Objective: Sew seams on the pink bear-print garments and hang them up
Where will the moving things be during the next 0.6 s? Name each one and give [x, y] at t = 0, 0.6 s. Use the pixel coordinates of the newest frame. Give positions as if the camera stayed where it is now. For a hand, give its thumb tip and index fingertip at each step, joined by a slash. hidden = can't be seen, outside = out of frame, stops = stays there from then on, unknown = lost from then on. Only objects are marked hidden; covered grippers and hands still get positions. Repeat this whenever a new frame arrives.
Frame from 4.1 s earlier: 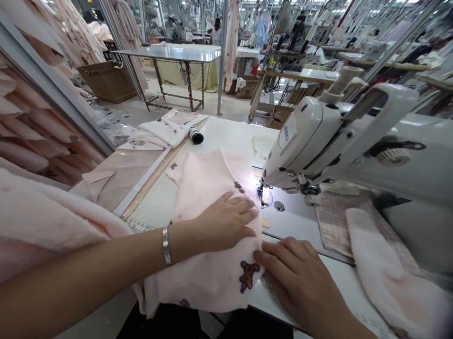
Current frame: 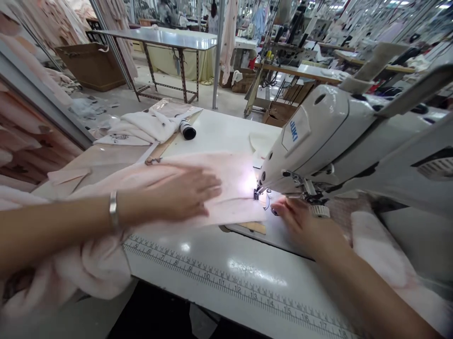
pink bear-print garment: [163, 193] [210, 252]
left hand: [222, 219]/[227, 201] [249, 239]/[252, 216]
right hand: [275, 209]/[280, 213] [266, 244]/[261, 221]

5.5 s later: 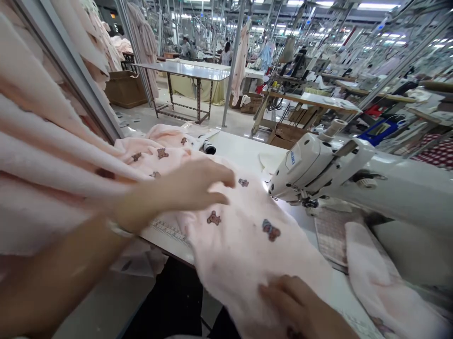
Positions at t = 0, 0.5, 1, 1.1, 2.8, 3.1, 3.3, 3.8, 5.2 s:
pink bear-print garment: [205, 212] [197, 199] [192, 187] [191, 187] [190, 201] [193, 193] [194, 191] [193, 201] [193, 194]
pink fleece pocket piece: [382, 282] [327, 265] [279, 250] [273, 250] [264, 251] [258, 237] [259, 230] [262, 226] [244, 225]
left hand: [222, 197]/[227, 186] [240, 244]/[247, 220] [241, 214]/[244, 203] [242, 215]/[243, 209] [264, 239]/[262, 223] [265, 233]/[267, 214] [266, 232]/[269, 212] [282, 297]/[281, 283] [259, 237]/[261, 219]

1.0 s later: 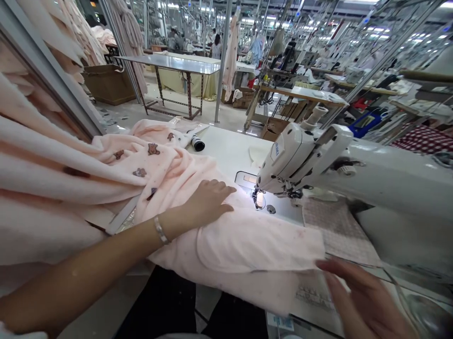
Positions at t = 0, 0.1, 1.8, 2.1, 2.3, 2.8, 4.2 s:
pink bear-print garment: [177, 184] [176, 184] [176, 198] [179, 190] [181, 187] [178, 198] [179, 191]
pink fleece pocket piece: [258, 242] [254, 242] [247, 244] [240, 230] [241, 223] [247, 219] [226, 220]
left hand: [229, 208]/[232, 198] [229, 209]/[231, 203] [251, 232]/[250, 216] [252, 226]/[255, 207] [253, 224]/[257, 205] [268, 287]/[267, 274] [246, 230]/[249, 213]
right hand: [320, 276]/[325, 257] [299, 274]/[296, 256] unknown

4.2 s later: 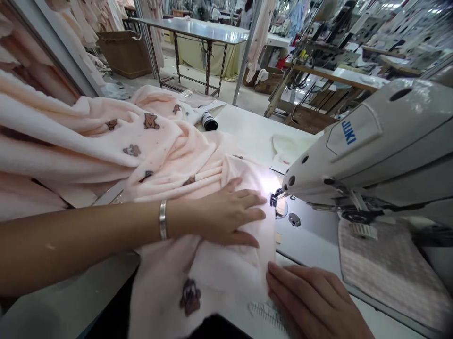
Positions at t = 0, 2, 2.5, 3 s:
pink bear-print garment: [177, 179] [184, 178] [189, 172] [191, 170]
pink fleece pocket piece: [237, 245] [254, 270] [252, 262] [242, 244]
left hand: [260, 246]/[266, 221] [275, 255]/[279, 215] [271, 247]/[277, 217] [260, 227]/[268, 201]

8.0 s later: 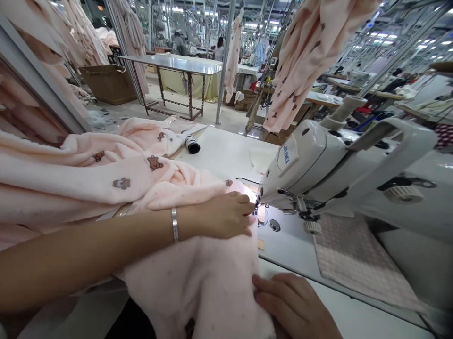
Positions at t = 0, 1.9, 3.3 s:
pink bear-print garment: [177, 193] [175, 209] [157, 214]
left hand: [255, 239]/[250, 227] [251, 314]/[259, 272] [228, 260]/[226, 248]

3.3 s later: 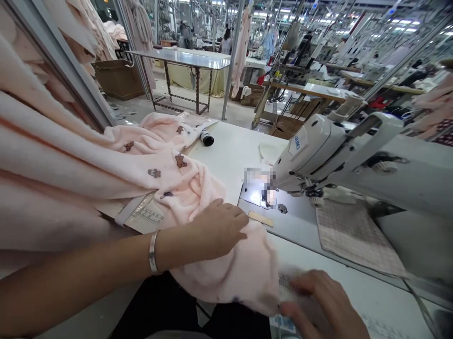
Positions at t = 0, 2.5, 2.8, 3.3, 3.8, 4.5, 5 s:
pink bear-print garment: [184, 193] [183, 194] [186, 194] [188, 196] [191, 185] [198, 190] [202, 181]
left hand: [245, 230]/[242, 223] [245, 195]/[256, 197] [243, 208]/[245, 196] [254, 220]/[258, 209] [262, 210]/[259, 199] [258, 223]/[258, 221] [261, 201]/[260, 202]
right hand: [280, 297]/[288, 291] [267, 284]/[257, 267] [259, 233]/[253, 221] [257, 243]/[250, 227] [263, 236]/[259, 222] [264, 253]/[256, 245] [266, 231]/[259, 223]

